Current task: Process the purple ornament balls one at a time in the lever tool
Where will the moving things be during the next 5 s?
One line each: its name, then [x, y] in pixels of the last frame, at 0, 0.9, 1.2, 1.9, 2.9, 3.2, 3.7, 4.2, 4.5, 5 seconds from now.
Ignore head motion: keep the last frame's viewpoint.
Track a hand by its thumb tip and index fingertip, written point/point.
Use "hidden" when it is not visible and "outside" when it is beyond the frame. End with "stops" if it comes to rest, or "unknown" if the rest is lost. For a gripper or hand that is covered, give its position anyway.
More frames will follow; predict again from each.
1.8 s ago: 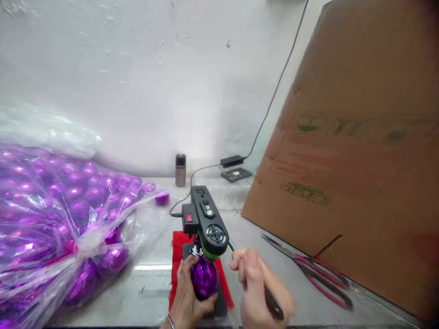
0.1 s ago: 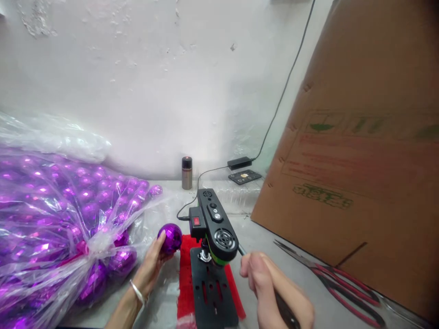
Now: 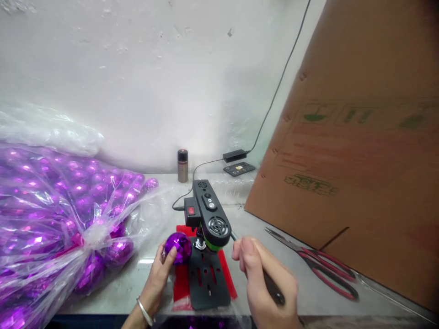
purple ornament ball: [178, 248] [208, 267] [206, 265] [198, 261] [213, 271] [210, 268] stops
press lever with black grip: [264, 278] [266, 279] [265, 277] [265, 276] [268, 279] [268, 284] [264, 290] [264, 295] stops
left hand: [173, 244]/[175, 239] [211, 281]/[195, 251] unknown
right hand: [247, 237]/[239, 270] [247, 239]/[237, 270] [246, 239]/[238, 270] [244, 238]/[238, 270] [246, 240]/[240, 271] [245, 245]/[239, 274] [252, 252]/[236, 278] [251, 258]/[234, 279] stops

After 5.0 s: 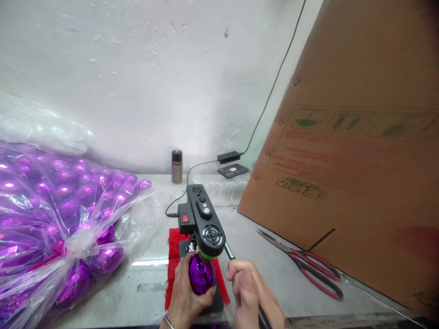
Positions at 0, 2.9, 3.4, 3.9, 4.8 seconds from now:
purple ornament ball: hidden hidden [134, 208] [145, 223] [177, 265]
press lever with black grip: [255, 305] hidden hidden hidden [256, 282]

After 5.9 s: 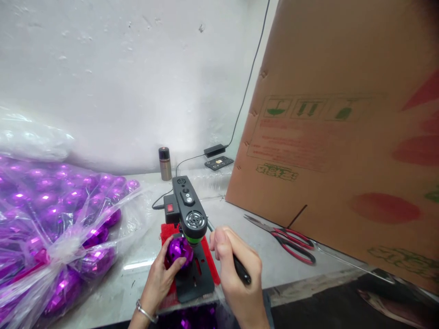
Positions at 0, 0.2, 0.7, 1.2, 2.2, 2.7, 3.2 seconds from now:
purple ornament ball: [180, 253] [177, 254] [183, 257] [189, 259] [186, 262] [177, 256] [191, 262]
left hand: [182, 254]/[174, 237] [175, 251]/[172, 239] [187, 262]/[178, 239] [194, 264]/[181, 240] [190, 269]/[178, 244] [175, 254]/[171, 244] [196, 266]/[183, 243]

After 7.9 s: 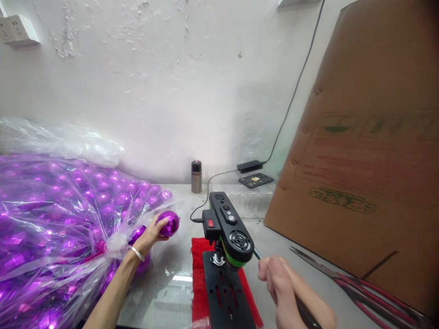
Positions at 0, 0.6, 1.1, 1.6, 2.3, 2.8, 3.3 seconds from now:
purple ornament ball: [168, 224] [214, 286] [225, 290] stops
press lever with black grip: [294, 298] [294, 296] [298, 302] [296, 312] hidden hidden [288, 317]
left hand: [170, 215]/[169, 214] [218, 302]/[205, 265] [230, 306]/[217, 265] [236, 308]/[221, 266] stops
right hand: [270, 256]/[263, 290] [271, 253]/[267, 289] [270, 255]/[264, 291] [274, 268]/[263, 299] unknown

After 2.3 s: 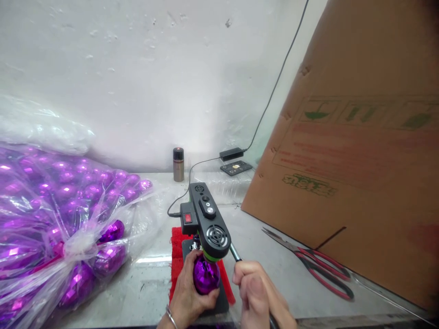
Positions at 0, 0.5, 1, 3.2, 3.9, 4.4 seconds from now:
purple ornament ball: [112, 231] [112, 231] [112, 231] [135, 222] [194, 271] [198, 269]
press lever with black grip: hidden hidden [258, 303] hidden [269, 293] [270, 293]
left hand: [212, 290]/[202, 253] [212, 288]/[202, 253] [212, 288]/[202, 251] [132, 219]/[138, 212] [199, 291]/[192, 252] [205, 287]/[193, 247]

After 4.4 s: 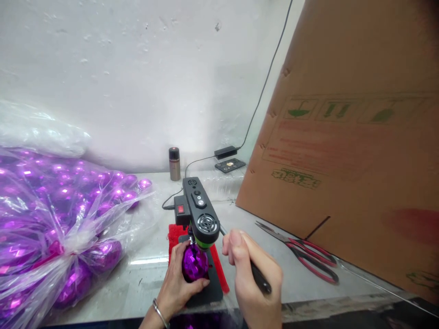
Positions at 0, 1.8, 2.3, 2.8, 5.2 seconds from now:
purple ornament ball: [195, 262] [202, 269] [202, 268] [202, 266] hidden
left hand: [202, 280]/[190, 242] [206, 282]/[196, 252] [206, 283]/[197, 251] [207, 282]/[198, 250] [147, 207]/[152, 209]

